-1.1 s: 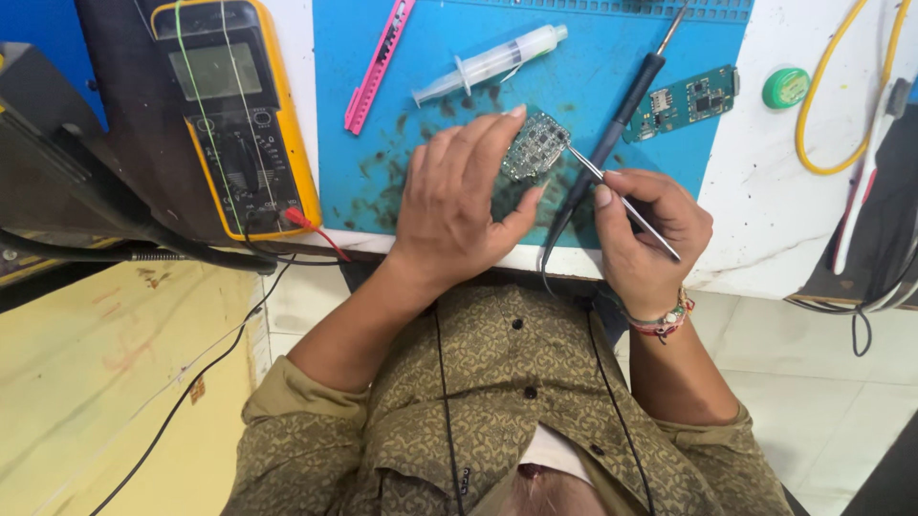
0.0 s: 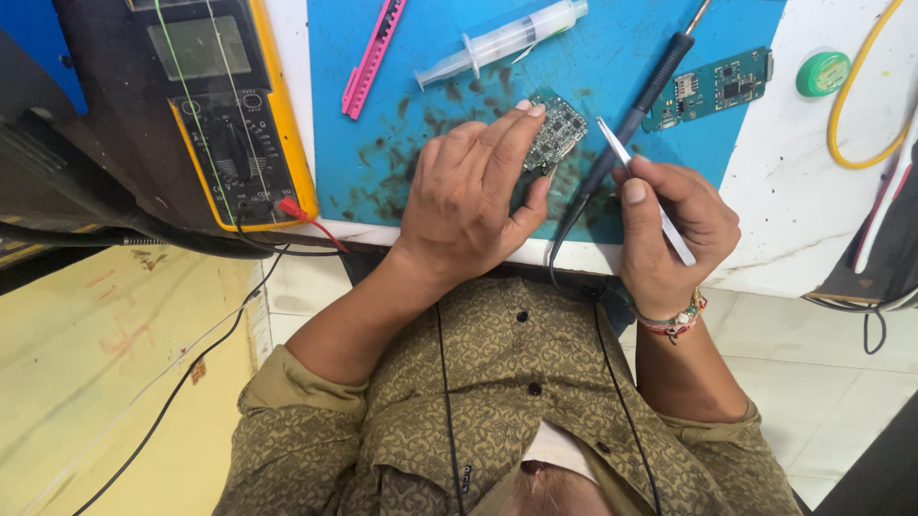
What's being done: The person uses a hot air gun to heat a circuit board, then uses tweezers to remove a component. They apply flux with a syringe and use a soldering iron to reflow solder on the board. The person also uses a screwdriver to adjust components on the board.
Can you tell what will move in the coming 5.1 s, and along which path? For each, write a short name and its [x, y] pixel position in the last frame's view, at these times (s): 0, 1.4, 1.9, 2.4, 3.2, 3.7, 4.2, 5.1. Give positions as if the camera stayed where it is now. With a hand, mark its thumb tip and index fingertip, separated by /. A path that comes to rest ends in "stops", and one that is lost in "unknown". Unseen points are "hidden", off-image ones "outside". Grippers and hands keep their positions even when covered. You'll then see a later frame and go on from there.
metal tweezers: [645, 191] [626, 206] [626, 208] [623, 208] [667, 186] [903, 67] stops
black soldering iron: [633, 118] [633, 118] [633, 118] [633, 118] [633, 118] [633, 118] [673, 104] [676, 231]
right hand: [634, 180]/[636, 169] [610, 191]/[619, 186] [610, 193]/[617, 186] [606, 194]/[613, 185] [662, 181]/[677, 168] [675, 169]/[671, 122] [663, 136]/[676, 109] [646, 192]/[665, 185]

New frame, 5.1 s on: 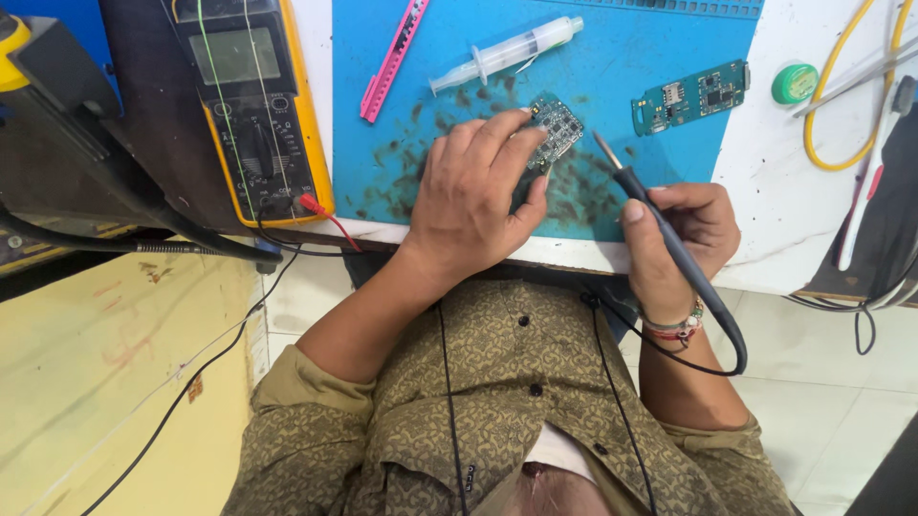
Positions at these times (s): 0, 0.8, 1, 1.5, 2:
black soldering iron: [666, 232] [646, 244] stops
right hand: [637, 199]/[654, 192] [609, 209]/[625, 206] stops

